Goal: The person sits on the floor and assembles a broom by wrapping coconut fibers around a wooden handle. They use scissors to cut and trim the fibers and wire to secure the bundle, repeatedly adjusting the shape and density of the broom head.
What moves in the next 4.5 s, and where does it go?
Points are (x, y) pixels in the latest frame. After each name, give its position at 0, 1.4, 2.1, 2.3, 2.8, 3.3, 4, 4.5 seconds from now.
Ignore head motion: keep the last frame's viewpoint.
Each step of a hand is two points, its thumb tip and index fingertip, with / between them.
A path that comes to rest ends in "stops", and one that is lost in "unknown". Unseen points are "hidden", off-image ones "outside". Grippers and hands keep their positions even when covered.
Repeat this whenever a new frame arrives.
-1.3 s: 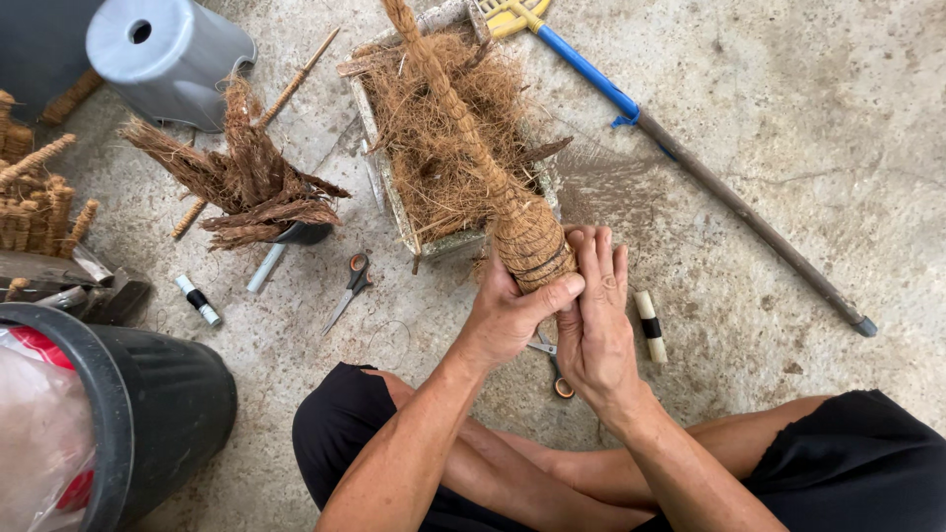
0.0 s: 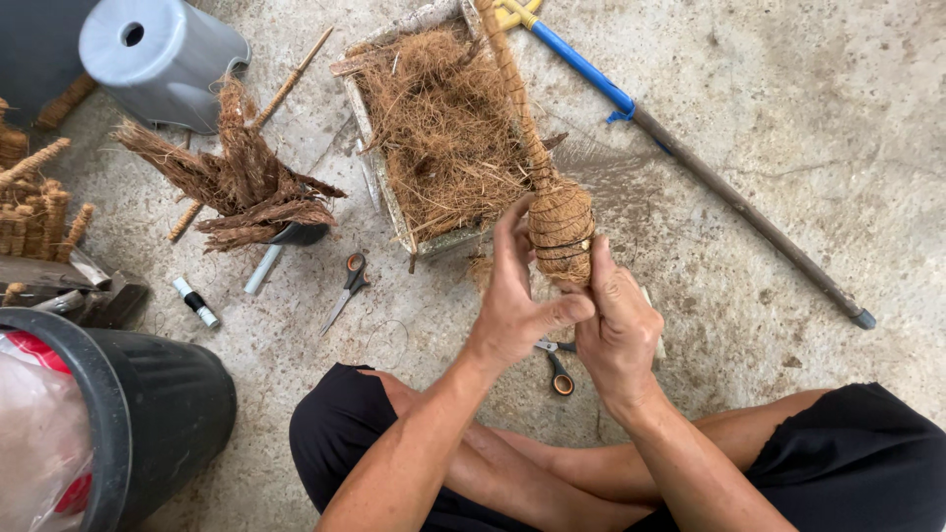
coconut fiber wrapped stick with bulb-shaped head: (560, 222) (502, 214) (467, 199) (475, 197) (474, 197) (515, 218) (552, 208) (554, 203)
left hand: (584, 311)/(528, 193) (523, 238)/(516, 209) (480, 218)/(487, 203) (487, 218)/(498, 204) (493, 221)/(486, 202) (535, 238)/(531, 209) (567, 288)/(525, 191) (519, 243)/(498, 199)
right hand: (567, 283)/(597, 237) (534, 301)/(547, 266) (534, 297)/(536, 297) (534, 303)/(530, 302) (526, 311)/(535, 295) (545, 297)/(555, 272) (591, 266)/(600, 249) (575, 275)/(595, 253)

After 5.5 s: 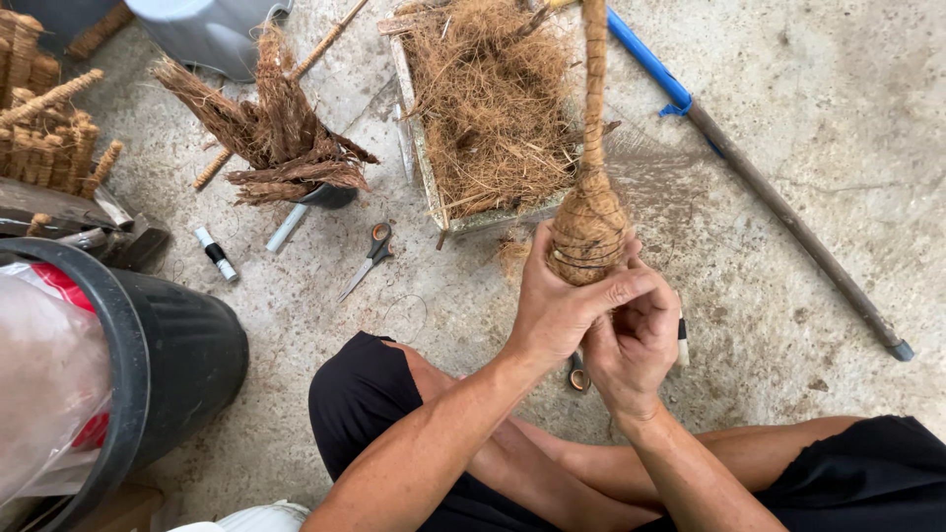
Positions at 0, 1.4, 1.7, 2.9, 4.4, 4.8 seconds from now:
coconut fiber wrapped stick with bulb-shaped head: (590, 225) (375, 151) (376, 143) (400, 150) (408, 142) (386, 141)
tuft of loose coconut fiber: hidden (539, 65) (527, 59) (510, 190) (489, 190) (477, 192)
left hand: (635, 275)/(600, 227) (432, 189)/(424, 145) (429, 175)/(427, 139) (451, 166)/(431, 132) (463, 168)/(458, 134) (440, 167)/(447, 138)
right hand: (593, 298)/(632, 265) (549, 63)/(596, 29) (556, 78)/(566, 76) (589, 241)/(579, 221) (560, 209)/(561, 186) (642, 161)/(643, 146)

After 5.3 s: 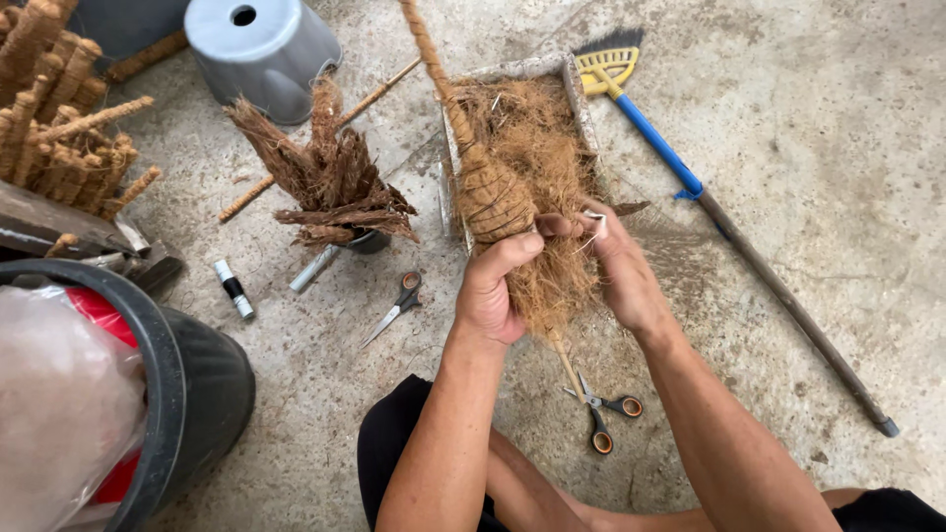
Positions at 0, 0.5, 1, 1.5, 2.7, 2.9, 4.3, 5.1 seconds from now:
coconut fiber wrapped stick with bulb-shaped head: (492, 198) (472, 199) (483, 197) (458, 197) (525, 215) (506, 206) (502, 206) (515, 212)
tuft of loose coconut fiber: (559, 272) (537, 278) (531, 274) (511, 267) (570, 264) (556, 271) (545, 283) (558, 273)
left hand: (531, 244)/(556, 225) (514, 249)/(538, 222) (531, 240)/(514, 208) (512, 230)/(503, 203) (561, 269)/(566, 247) (547, 252)/(548, 231) (547, 243)/(537, 204) (552, 255)/(551, 189)
right hand: (603, 226)/(583, 204) (641, 193)/(639, 226) (732, 133)/(720, 188) (785, 102)/(751, 151) (680, 189)/(690, 182) (713, 169)/(723, 165) (658, 195)/(652, 195) (589, 256)/(587, 241)

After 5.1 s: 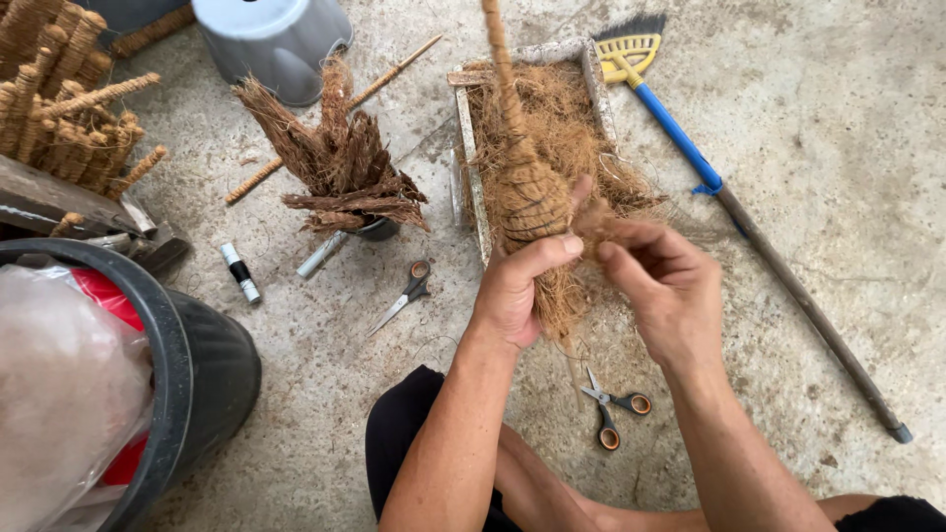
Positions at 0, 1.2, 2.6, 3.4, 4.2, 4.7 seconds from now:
coconut fiber wrapped stick with bulb-shaped head: (532, 201) (565, 215) (603, 237) (587, 235) (457, 193) (484, 185)
tuft of loose coconut fiber: (573, 266) (588, 310) hidden hidden hidden hidden
clump of loose coconut fiber: hidden hidden hidden hidden (592, 191) (564, 159)
left hand: (570, 248)/(570, 178) (608, 265)/(615, 230) (572, 277)/(628, 248) (631, 289)/(638, 260) (520, 215)/(504, 206) (541, 210)/(516, 187)
right hand: (606, 250)/(605, 234) (608, 296)/(650, 261) (610, 323)/(621, 292) (650, 322)/(692, 287) (650, 191)/(644, 180) (587, 156)/(584, 151)

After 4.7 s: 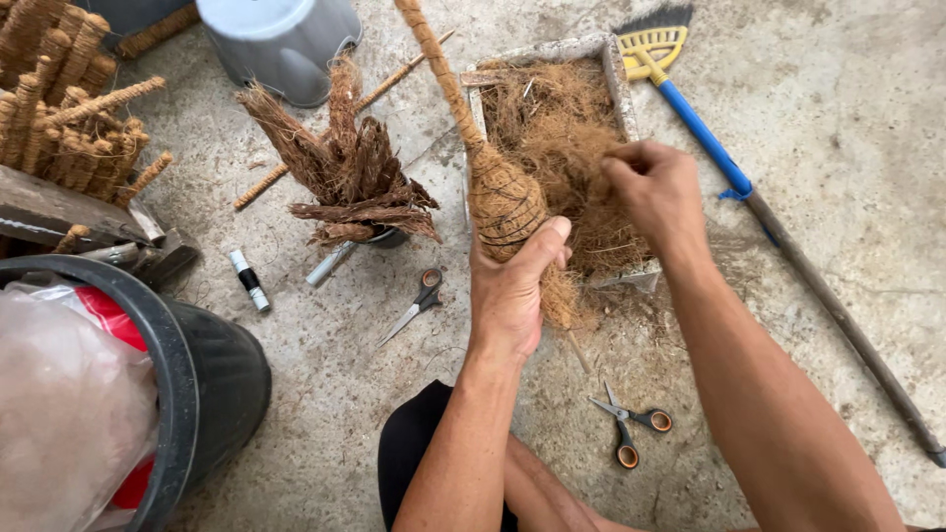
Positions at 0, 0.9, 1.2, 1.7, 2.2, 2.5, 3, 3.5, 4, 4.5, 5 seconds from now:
coconut fiber wrapped stick with bulb-shaped head: (504, 202) (530, 203) (477, 208) (464, 204) (431, 201) (457, 198) (497, 194) (478, 196) (515, 199) (594, 225) (645, 275)
clump of loose coconut fiber: (588, 170) (624, 252) (657, 247) (654, 238) (617, 228) stops
small wisp of coconut fiber: hidden hidden hidden hidden hidden hidden hidden hidden (596, 333) (696, 358) (759, 385)
left hand: (564, 231)/(538, 204) (582, 223)/(562, 204) (528, 214)/(496, 200) (514, 205)/(489, 195) (482, 206)/(487, 224) (509, 212)/(504, 214) (551, 222)/(548, 213) (532, 220)/(532, 213) (567, 235)/(564, 221) (632, 276)/(632, 262) (666, 317)/(672, 321)
right hand: (612, 165)/(609, 159) (664, 254)/(653, 243) (723, 209)/(715, 203) (770, 185)/(767, 179) (626, 226)/(653, 182) (620, 244)/(640, 199) (616, 216)/(621, 200) (657, 263)/(657, 249) (581, 341)/(587, 327) (715, 363)/(696, 349) (787, 386)/(772, 354)

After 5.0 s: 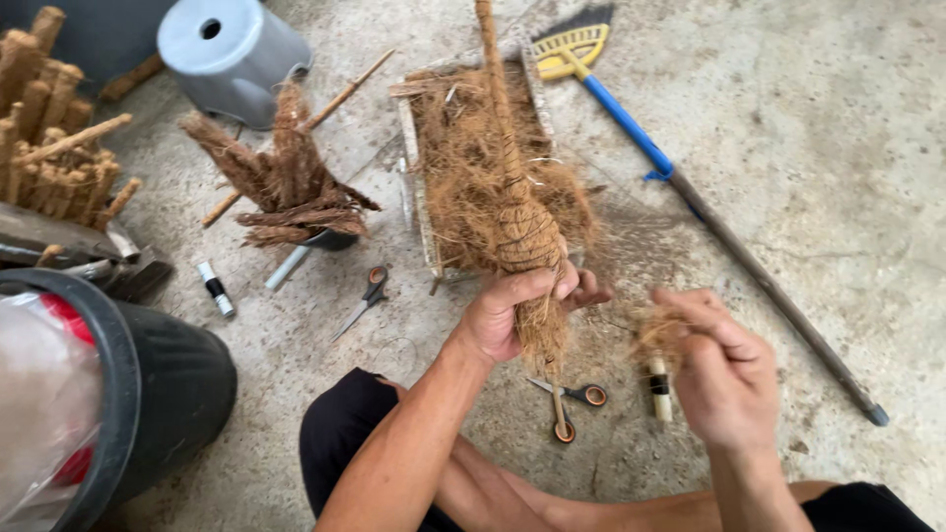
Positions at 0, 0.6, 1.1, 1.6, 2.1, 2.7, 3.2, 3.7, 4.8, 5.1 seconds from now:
coconut fiber wrapped stick with bulb-shaped head: (526, 241) (580, 266) (595, 274) (572, 264) (580, 262) (579, 265) (580, 263) (610, 257) (575, 277) (574, 272)
small wisp of coconut fiber: (656, 334) (615, 324) hidden hidden hidden hidden hidden hidden hidden hidden
left hand: (546, 277)/(558, 281) (586, 318)/(605, 285) (629, 331)/(632, 265) (614, 309)/(604, 278) (618, 306)/(610, 267) (606, 306)/(617, 276) (612, 299)/(612, 267) (584, 275)/(584, 236) (633, 315)/(627, 282) (631, 306)/(626, 276)
right hand: (682, 332)/(663, 303) (619, 341)/(629, 303) (615, 328)/(630, 298) (673, 308)/(677, 258) (611, 325)/(622, 271) (601, 350)/(643, 270) (601, 327)/(643, 268) (616, 316)/(649, 256) (634, 341)/(623, 282) (614, 328)/(614, 282)

